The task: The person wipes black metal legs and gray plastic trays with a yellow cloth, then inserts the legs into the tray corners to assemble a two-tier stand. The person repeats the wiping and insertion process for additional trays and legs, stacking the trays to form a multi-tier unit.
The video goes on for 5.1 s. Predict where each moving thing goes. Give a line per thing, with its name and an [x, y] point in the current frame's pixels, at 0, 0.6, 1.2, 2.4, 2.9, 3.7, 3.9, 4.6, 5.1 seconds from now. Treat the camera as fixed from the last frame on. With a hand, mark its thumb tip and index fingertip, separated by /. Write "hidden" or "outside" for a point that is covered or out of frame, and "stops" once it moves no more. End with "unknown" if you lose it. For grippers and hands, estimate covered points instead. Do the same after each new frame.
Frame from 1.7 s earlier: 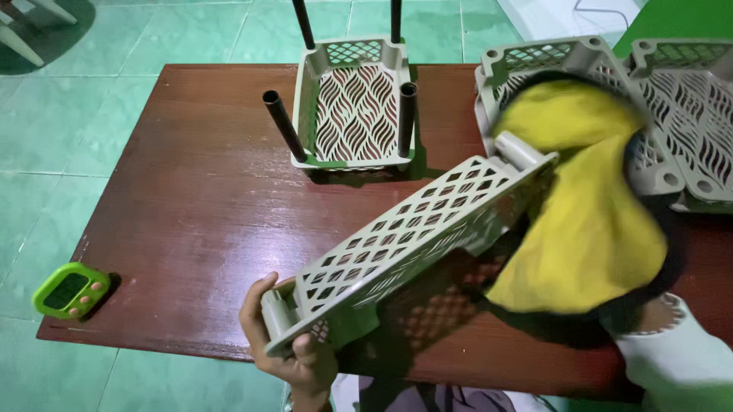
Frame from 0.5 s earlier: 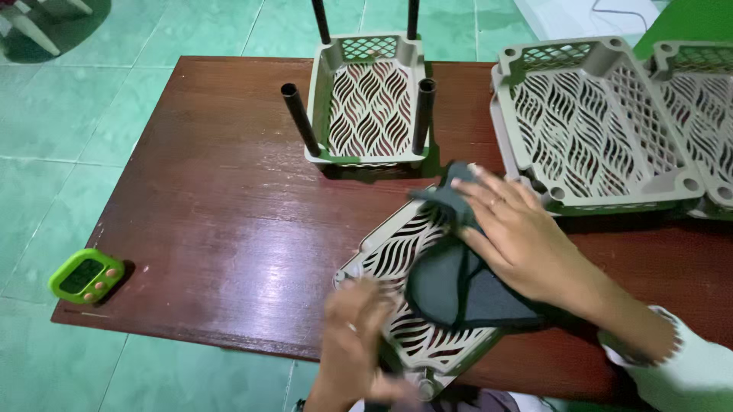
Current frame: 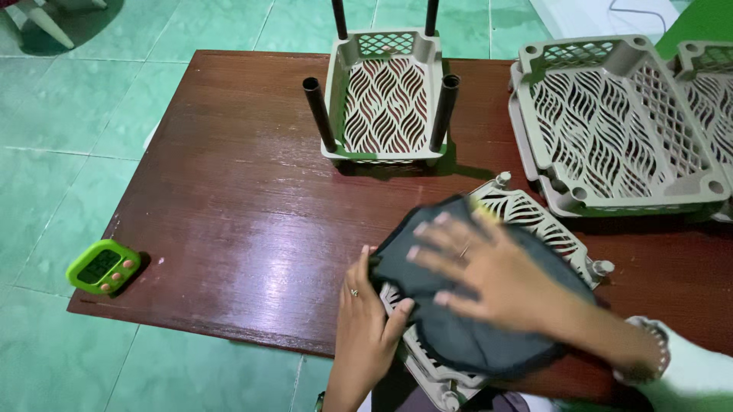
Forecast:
yellow and gray cloth: [475, 292] [470, 281] [479, 338] [506, 288] [468, 268] [491, 230] [484, 232] [415, 271] [516, 240]
gray plastic tray with capped corners: [487, 292] [487, 293] [502, 299] [475, 298] [465, 297] [441, 285] stops
left hand: [407, 298]/[360, 249] [388, 298]/[359, 253] [394, 297]/[380, 278] [386, 285]/[359, 248] [361, 267]/[344, 253] [346, 247]/[338, 237] [346, 247]/[337, 240] [340, 258]/[329, 234] [350, 258]/[330, 242]
right hand: [435, 294]/[422, 249] [449, 265]/[440, 217] [469, 386]/[441, 331] [489, 347]/[464, 283] [435, 291]/[412, 273] [484, 226]/[502, 197] [480, 243]/[478, 222] [389, 304]/[363, 272] [517, 249]/[524, 207]

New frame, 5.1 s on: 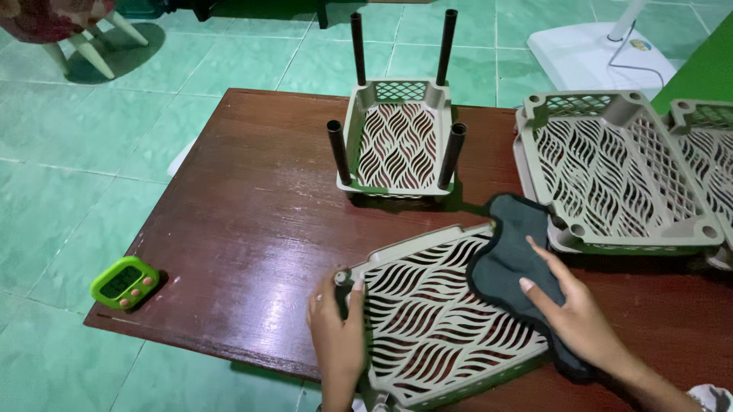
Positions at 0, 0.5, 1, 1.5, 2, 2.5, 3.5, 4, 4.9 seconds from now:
yellow and gray cloth: [521, 275] [653, 334] [574, 273] [454, 325] [453, 315] [484, 324] [441, 301] [511, 300] [427, 323]
gray plastic tray with capped corners: [447, 315] [490, 293] [462, 307] [463, 309] [477, 323] [476, 320] [460, 319] [454, 314] [471, 320]
left hand: [360, 285]/[341, 268] [374, 303]/[336, 250] [362, 306]/[357, 274] [358, 300]/[352, 245] [365, 306]/[372, 248] [370, 298]/[368, 246] [360, 305]/[358, 249] [358, 308]/[353, 248] [365, 309]/[360, 246]
right hand: [522, 284]/[529, 243] [628, 313]/[618, 290] [596, 237]/[572, 254] [415, 334]/[386, 305] [403, 348]/[393, 294] [470, 358]/[446, 289] [414, 309]/[380, 295] [531, 295]/[516, 261] [407, 322]/[400, 306]

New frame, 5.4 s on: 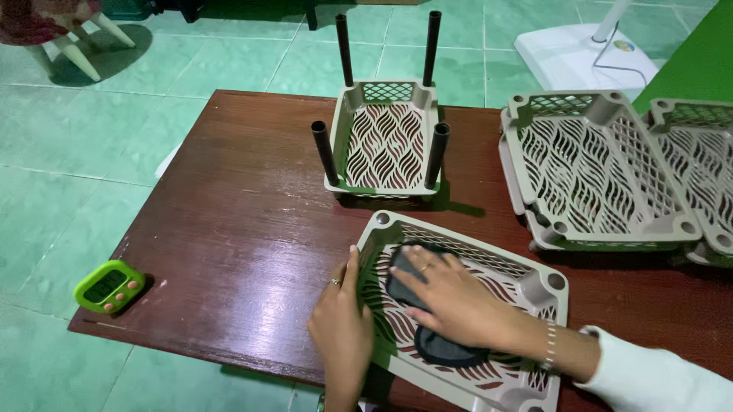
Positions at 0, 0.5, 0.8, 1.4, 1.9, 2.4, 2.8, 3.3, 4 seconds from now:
yellow and gray cloth: [435, 303] [490, 330] [455, 321] [481, 324] [443, 318] stops
gray plastic tray with capped corners: [456, 315] [453, 310] [459, 311] [456, 312] [447, 311] [441, 310] [441, 310] [441, 310] [453, 312]
left hand: [356, 306]/[349, 243] [352, 308]/[350, 246] [355, 304]/[351, 245] [353, 306]/[349, 247] [392, 312]/[389, 278] [426, 348]/[428, 317] [431, 362]/[428, 334] [426, 354]/[419, 332] [367, 255]/[363, 203]
right hand: [414, 320]/[393, 274] [478, 344]/[443, 315] [407, 320]/[387, 277] [436, 319]/[411, 276] [402, 336]/[378, 281] stops

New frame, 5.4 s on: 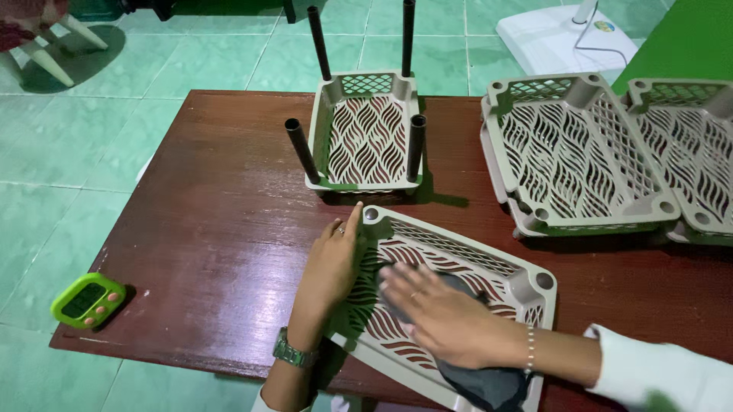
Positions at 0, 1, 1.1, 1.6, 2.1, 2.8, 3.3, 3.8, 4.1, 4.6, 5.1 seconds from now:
yellow and gray cloth: [464, 338] [593, 302] [582, 308] [575, 309] [565, 309] stops
gray plastic tray with capped corners: [441, 309] [397, 285] [366, 250] [457, 191] [490, 83] [434, 106] [354, 172] [385, 74] [430, 86] [426, 95] [457, 187]
gray tray with four black legs: [365, 136] [365, 136] [365, 136] [365, 136] [365, 136] [348, 197] [327, 236] [358, 233] [367, 240] [373, 243] [393, 279]
left hand: [350, 249]/[355, 202] [297, 225]/[281, 180] [252, 223]/[223, 183] [267, 163]/[255, 124] [278, 137]/[232, 132] [314, 248]/[339, 233] [211, 270]/[232, 242] [233, 160]/[254, 158] [250, 155]/[267, 159] [257, 156]/[273, 161] [302, 185]/[305, 165]
right hand: [408, 336]/[388, 282] [635, 264]/[629, 249] [588, 285]/[589, 245] [609, 281]/[665, 148] [570, 200]/[639, 169] [562, 190]/[606, 138] [483, 197]/[514, 144] [512, 106]/[531, 67] [587, 75]/[588, 59] [583, 83]/[591, 66] [603, 189]/[624, 150]

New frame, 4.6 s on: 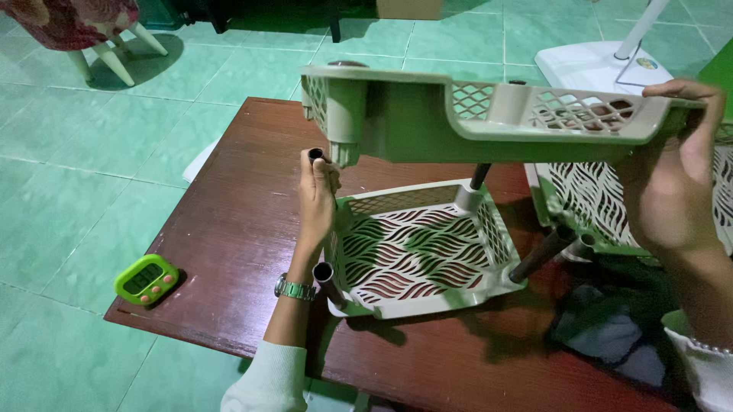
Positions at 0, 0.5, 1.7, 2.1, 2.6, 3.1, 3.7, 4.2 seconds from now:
gray plastic tray with capped corners: [487, 117] [509, 205] [520, 236] [517, 239] [532, 241] [529, 250] [448, 241] [297, 139]
gray tray with four black legs: [421, 252] [445, 286] [482, 309] [482, 309] [482, 309] [482, 309] [441, 308] [325, 216]
left hand: [318, 161]/[329, 167] [360, 190]/[362, 173] [387, 192]/[355, 152] [386, 193]/[361, 155] [322, 322]/[320, 263] [350, 306]/[337, 261] [335, 347]/[284, 312] [290, 276]/[273, 256]
right hand: [651, 116]/[658, 101] [664, 218]/[688, 182] [662, 301]/[694, 260] [659, 306]/[683, 265] [688, 341]/[680, 278] [712, 314]/[661, 252] [631, 267]/[581, 249] [392, 151]/[414, 95]

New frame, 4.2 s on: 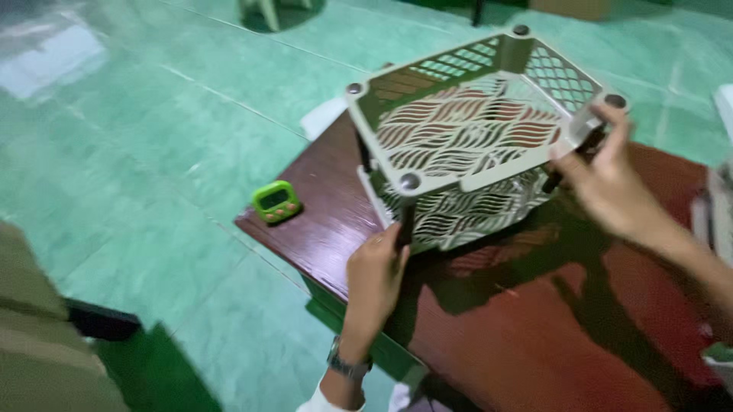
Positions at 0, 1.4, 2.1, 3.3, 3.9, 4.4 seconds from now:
yellow and gray cloth: hidden hidden [697, 385] outside stops
gray plastic tray with capped corners: [475, 114] [396, 27] [422, 20] stops
gray tray with four black legs: [458, 200] [394, 107] [436, 104] stops
gray plastic tray with open corner holes: [719, 235] [719, 235] [719, 235] [630, 308] [639, 355] [617, 353]
left hand: [405, 246]/[395, 223] [391, 152]/[381, 142] [637, 358]/[697, 310] [514, 332]/[515, 307] [506, 334]/[506, 330] [617, 234]/[600, 205]
right hand: [554, 152]/[602, 97] [511, 242]/[521, 179] outside/[647, 390] outside outside [723, 294]/outside

